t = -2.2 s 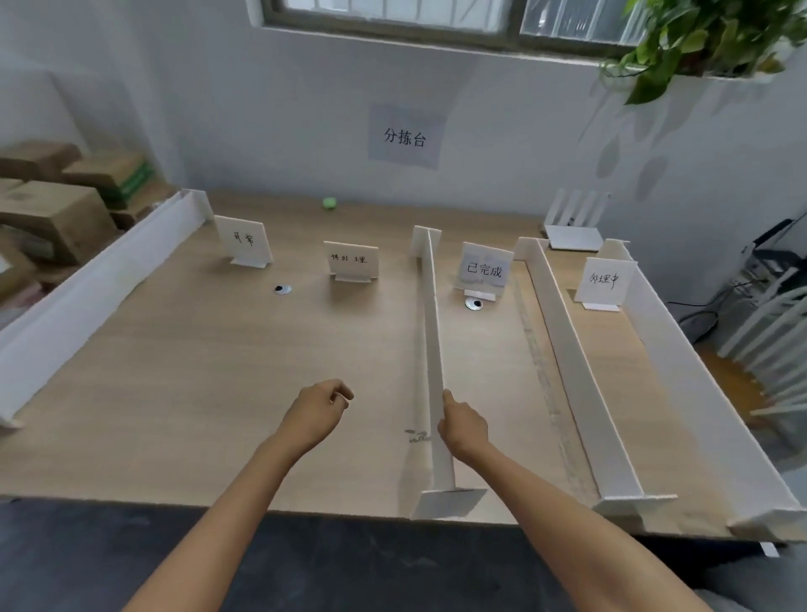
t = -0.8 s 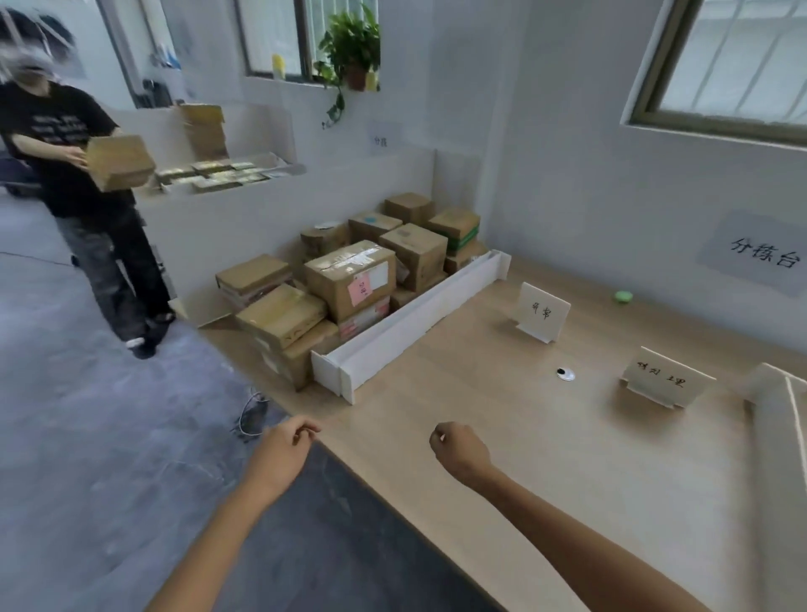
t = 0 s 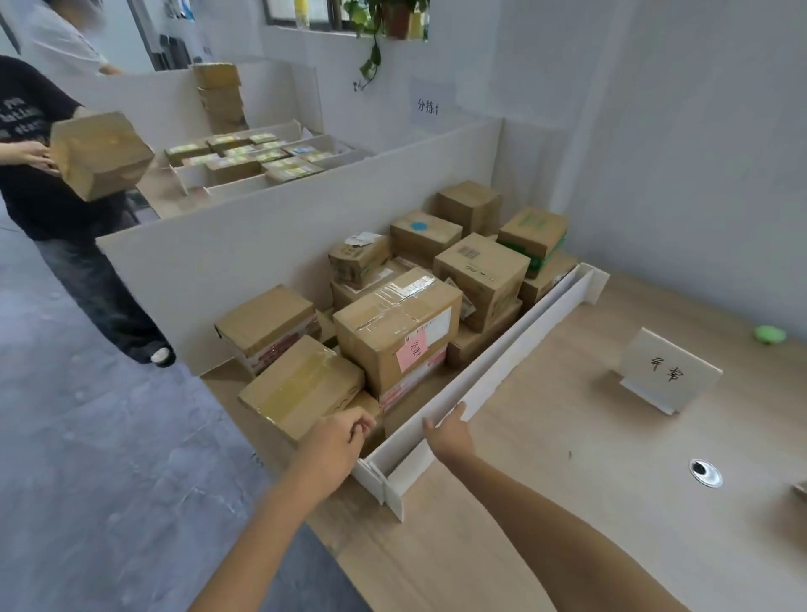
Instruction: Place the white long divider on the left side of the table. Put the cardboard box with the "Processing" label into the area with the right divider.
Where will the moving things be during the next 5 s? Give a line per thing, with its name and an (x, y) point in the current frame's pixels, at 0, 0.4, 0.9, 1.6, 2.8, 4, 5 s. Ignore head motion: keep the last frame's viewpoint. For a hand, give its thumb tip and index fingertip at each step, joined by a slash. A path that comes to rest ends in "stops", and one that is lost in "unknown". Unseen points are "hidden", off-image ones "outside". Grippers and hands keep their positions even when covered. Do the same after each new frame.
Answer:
white long divider: (498, 376) (515, 377) (570, 387) (763, 566) (736, 580) stops
white long divider: (477, 368) (477, 368) (477, 368) (477, 368) (477, 368) (521, 383) (527, 454)
left hand: (358, 426)/(377, 429) (355, 412)/(371, 419) (406, 431)/(423, 446) outside (462, 545)/(484, 567) (356, 357)/(370, 367) (357, 365)/(372, 378)
right hand: (426, 416)/(466, 401) (446, 438)/(465, 419) (529, 477)/(558, 423) outside outside/(638, 606) (462, 443)/(482, 419) (451, 530)/(462, 505)

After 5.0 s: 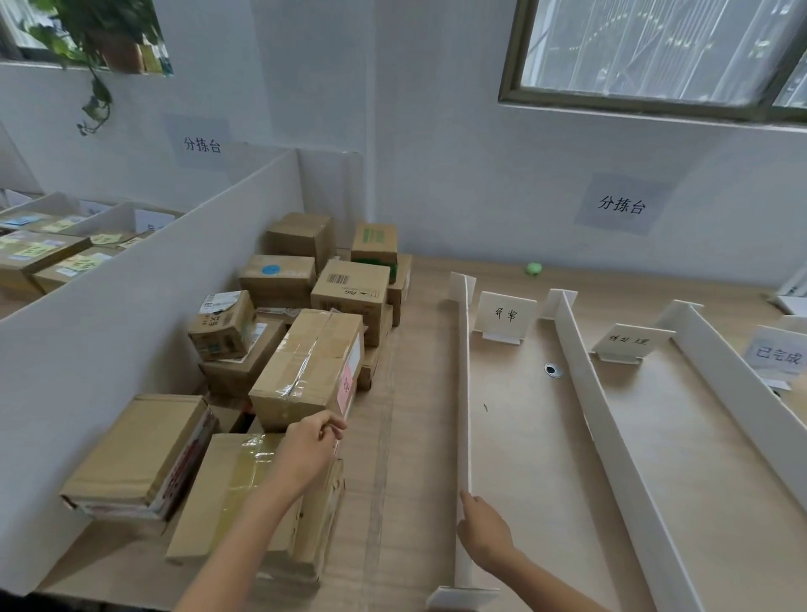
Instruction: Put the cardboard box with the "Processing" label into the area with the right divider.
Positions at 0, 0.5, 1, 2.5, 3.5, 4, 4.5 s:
white long divider: (464, 423) (462, 396) stops
long taped cardboard box with pink Processing label: (310, 368) (315, 371) (333, 336) outside outside outside outside
left hand: (324, 427)/(346, 430) (276, 366)/(265, 342) (289, 328)/(297, 326) outside outside outside outside
right hand: (469, 515)/(460, 491) (394, 402)/(393, 393) (360, 349)/(357, 358) outside outside outside outside

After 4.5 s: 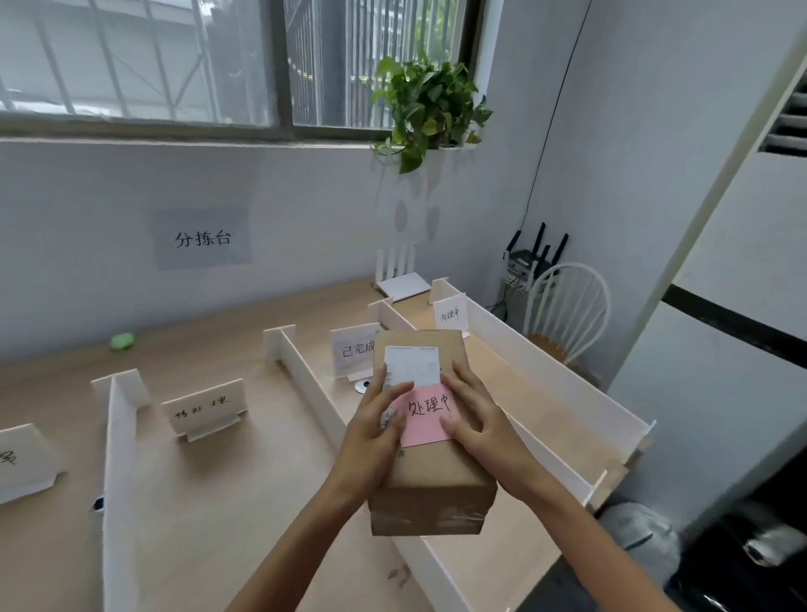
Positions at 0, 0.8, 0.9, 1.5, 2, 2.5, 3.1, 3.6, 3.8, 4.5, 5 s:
long taped cardboard box with pink Processing label: (429, 432) (593, 368) (579, 365) (471, 351) (456, 342) stops
left hand: (405, 405)/(414, 380) (587, 343)/(590, 326) (573, 342)/(573, 326) (473, 335)/(468, 328) (458, 327)/(450, 320) (485, 378)/(479, 371) outside unknown
right hand: (439, 415)/(439, 370) (604, 342)/(588, 324) (589, 336)/(573, 322) (483, 333)/(468, 325) (467, 328)/(456, 323) (522, 337)/(513, 338) (518, 545)/(510, 559) outside outside unknown

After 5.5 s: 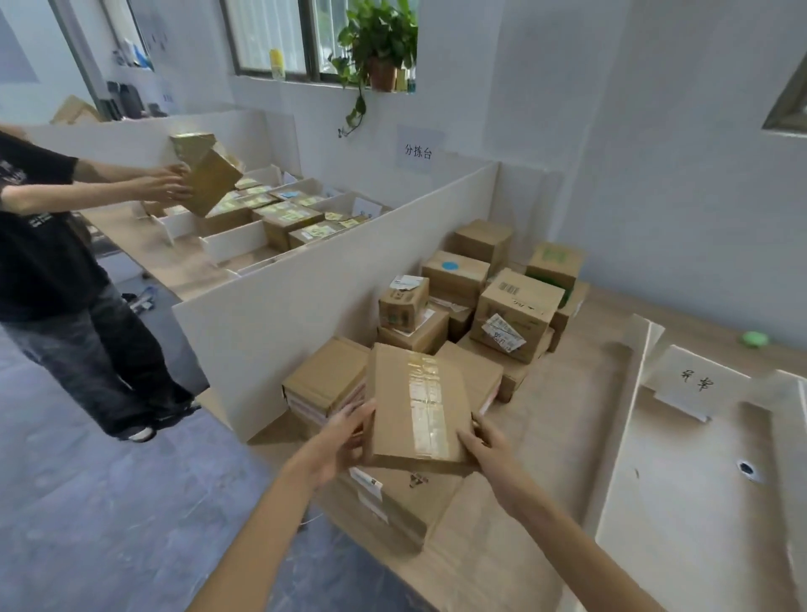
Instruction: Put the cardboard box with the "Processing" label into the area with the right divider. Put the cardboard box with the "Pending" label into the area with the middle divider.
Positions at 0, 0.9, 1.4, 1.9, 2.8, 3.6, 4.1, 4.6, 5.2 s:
flat yellow-taped cardboard box with pink Processing label: (420, 410) (732, 482) outside outside hidden hidden outside hidden hidden
left hand: (378, 400)/(381, 404) (676, 477)/(631, 416) outside/(710, 472) outside unknown
right hand: (457, 433)/(462, 408) outside/(780, 487) outside unknown

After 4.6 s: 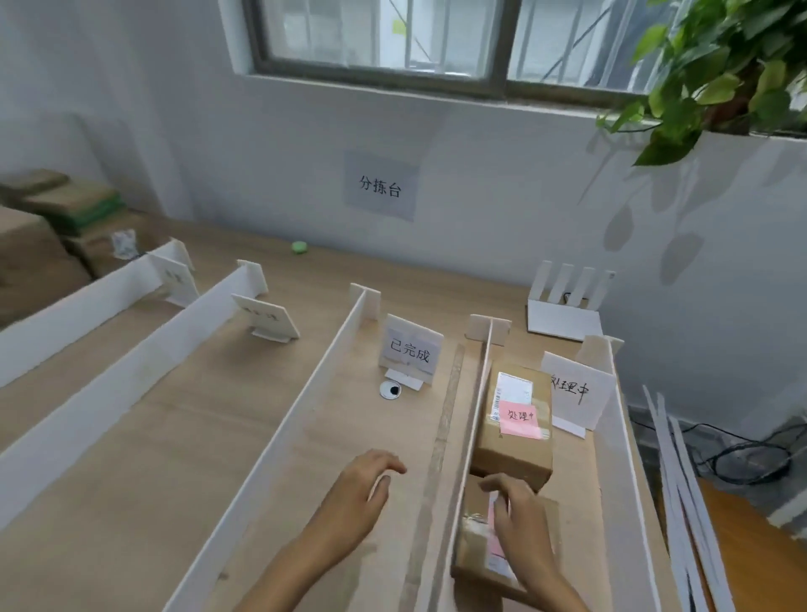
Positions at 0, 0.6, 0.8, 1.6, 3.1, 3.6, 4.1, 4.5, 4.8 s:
left hand: (385, 474)/(408, 472) outside outside outside outside outside outside outside outside
right hand: (502, 506)/(477, 491) outside outside outside outside outside outside outside outside

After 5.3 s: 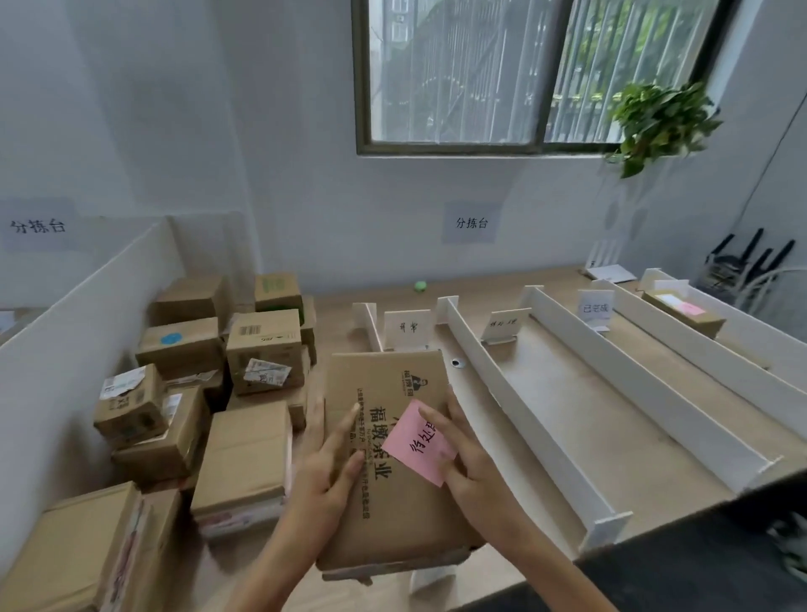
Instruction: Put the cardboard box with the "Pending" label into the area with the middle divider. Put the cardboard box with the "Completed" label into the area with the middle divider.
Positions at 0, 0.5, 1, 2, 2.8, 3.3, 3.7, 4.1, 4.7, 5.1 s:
printed cardboard box with pink Pending label: (393, 461) (651, 422) (699, 385) (519, 352) (513, 353) (513, 353) (513, 353) hidden hidden hidden
small cardboard box with red-and-white tape: (73, 555) (73, 555) (73, 555) (73, 555) (73, 555) (73, 555) (73, 555) (73, 555) (90, 557) (97, 504)
left hand: (364, 450)/(364, 398) (619, 403)/(624, 367) (681, 369)/(676, 350) (521, 337)/(509, 335) (564, 329)/(557, 323) (548, 435)/(536, 427) (410, 594)/(409, 572) outside/(189, 597) (50, 583)/outside (54, 517)/(14, 523)
right hand: (438, 454)/(416, 403) (677, 412)/(675, 368) (723, 365)/(703, 343) (546, 346)/(526, 335) (609, 316)/(599, 321) (585, 368)/(596, 374) (470, 442)/(475, 457) (321, 473)/(309, 490) (115, 544)/(122, 551) (151, 476)/(139, 474)

